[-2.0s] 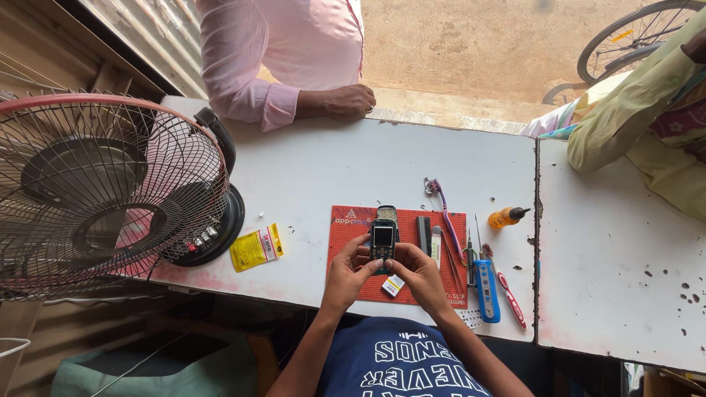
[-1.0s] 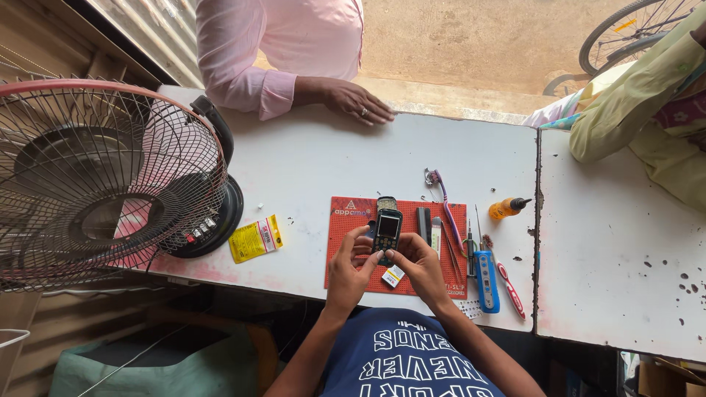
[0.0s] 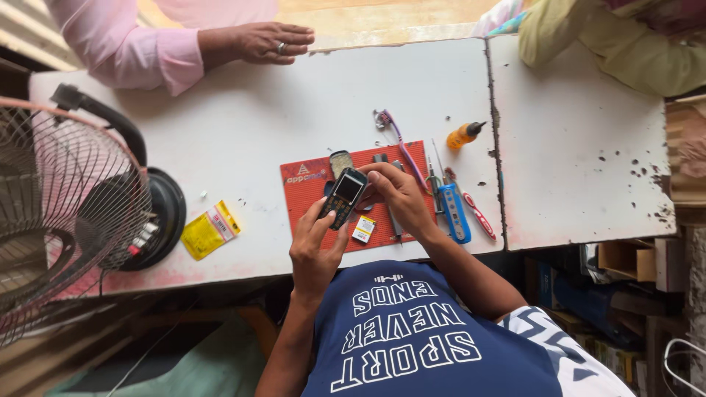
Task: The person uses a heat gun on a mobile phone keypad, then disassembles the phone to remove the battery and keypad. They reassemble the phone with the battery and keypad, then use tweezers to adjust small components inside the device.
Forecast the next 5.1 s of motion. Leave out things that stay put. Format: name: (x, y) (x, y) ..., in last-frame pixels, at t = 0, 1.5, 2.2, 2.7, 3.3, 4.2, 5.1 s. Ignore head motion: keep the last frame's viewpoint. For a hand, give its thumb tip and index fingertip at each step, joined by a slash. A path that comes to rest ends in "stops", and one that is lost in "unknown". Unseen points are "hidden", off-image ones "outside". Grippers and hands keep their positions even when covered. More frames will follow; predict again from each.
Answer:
mobile phone body: (343, 197) (340, 214) (303, 210) (292, 211) (291, 208) (315, 205) (325, 201)
white and yellow phone battery: (364, 229) (364, 229) (364, 229) (353, 240) (325, 222) (305, 220) hidden
left hand: (344, 226)/(333, 216) (343, 233)/(329, 221) (301, 225)/(301, 221) (277, 227)/(295, 213) (277, 225)/(298, 208) (303, 220)/(316, 215) (329, 218)/(325, 208)
right hand: (373, 177)/(357, 175) (364, 188)/(351, 184) (369, 217)/(362, 210) (359, 248)/(355, 221) (348, 217)/(352, 204) (325, 230)/(324, 214) (340, 210)/(328, 203)

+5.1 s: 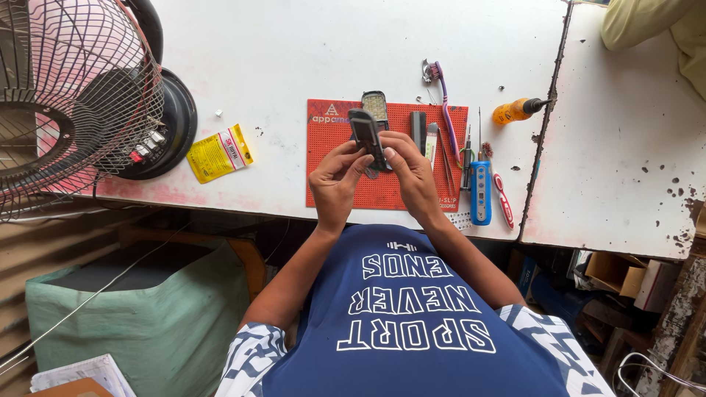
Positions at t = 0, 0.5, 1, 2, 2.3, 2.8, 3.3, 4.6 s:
mobile phone body: (370, 140) (367, 148) (361, 155) (356, 146) (357, 151) (358, 151) (361, 152) (372, 152)
metal tweezers: (447, 165) (447, 165) (447, 165) (462, 206) (415, 188) (414, 190) (416, 188) (433, 192)
left hand: (369, 160)/(367, 148) (366, 163)/(352, 147) (366, 171)/(363, 159) (359, 163)/(358, 147) (360, 169)/(359, 153) (361, 170)/(359, 154) (365, 170)/(363, 154) (375, 170)/(374, 156)
right hand: (383, 154)/(371, 144) (376, 170)/(375, 146) (409, 170)/(408, 158) (432, 215)/(435, 204) (392, 178)/(392, 175) (389, 175)/(388, 172) (391, 177)/(391, 172) (402, 180)/(402, 173)

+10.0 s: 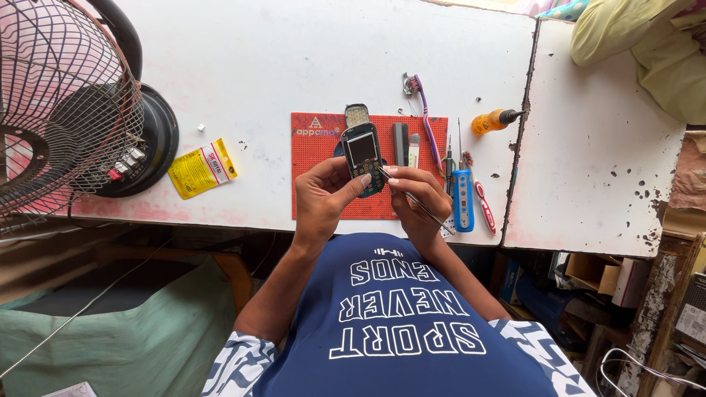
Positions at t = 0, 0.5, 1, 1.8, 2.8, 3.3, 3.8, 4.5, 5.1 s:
mobile phone body: (363, 160) (364, 161) (363, 162) hidden (361, 164) (361, 165) (361, 164) (358, 164) (349, 161)

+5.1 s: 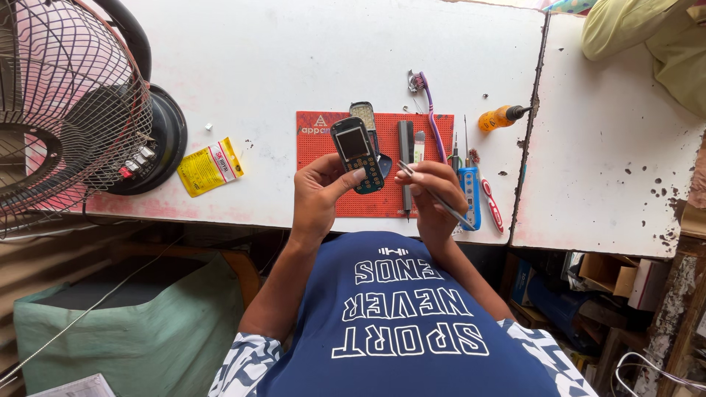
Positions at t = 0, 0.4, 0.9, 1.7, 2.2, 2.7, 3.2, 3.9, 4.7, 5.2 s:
mobile phone body: (357, 154) (342, 159) (331, 168) (366, 159) (363, 161) (362, 166) (368, 166) (359, 162) (364, 168) (365, 167)
white and yellow phone battery: hidden (347, 167) (337, 177) (374, 167) (371, 168) (370, 175) (376, 176) (366, 168) (374, 169) (376, 168)
metal tweezers: (437, 196) (423, 207) (432, 208) (415, 209) (406, 200) (458, 200) (453, 193) (446, 209) (426, 190) (419, 190)
left hand: (359, 173)/(360, 159) (342, 176)/(356, 162) (320, 190)/(349, 173) (371, 177)/(339, 124) (375, 197)/(340, 120) (369, 200)/(341, 119) (373, 200)/(346, 118) (362, 190)/(340, 119) (364, 196)/(346, 122) (368, 195)/(347, 121)
right hand: (410, 185)/(408, 176) (394, 188)/(396, 177) (401, 216)/(397, 194) (378, 198)/(393, 187) (371, 209)/(386, 189) (430, 202)/(421, 189) (414, 196)/(414, 186) (417, 201)/(422, 190) (398, 185)/(406, 175) (393, 187)/(408, 180)

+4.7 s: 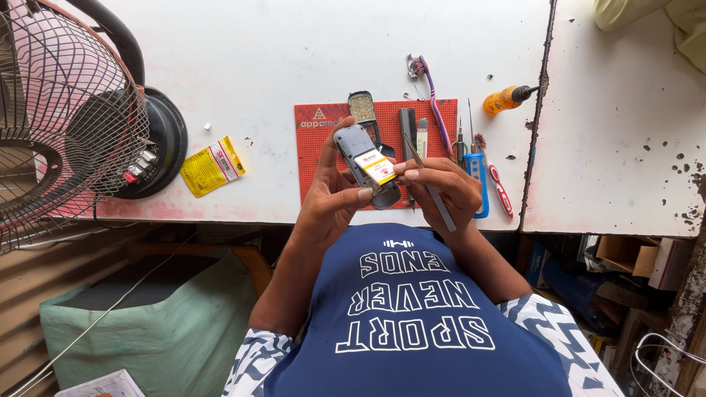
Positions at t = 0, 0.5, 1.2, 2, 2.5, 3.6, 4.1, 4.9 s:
metal tweezers: (430, 185) (424, 186) (418, 188) (412, 155) (416, 157) (417, 160) (411, 164) (412, 166)
right hand: (401, 181)/(409, 171) (397, 183)/(411, 176) (396, 187)/(407, 179) (392, 190)/(401, 141) (401, 177)/(400, 143) (397, 182)/(404, 147) (388, 184)/(401, 151) (388, 178)/(402, 153)

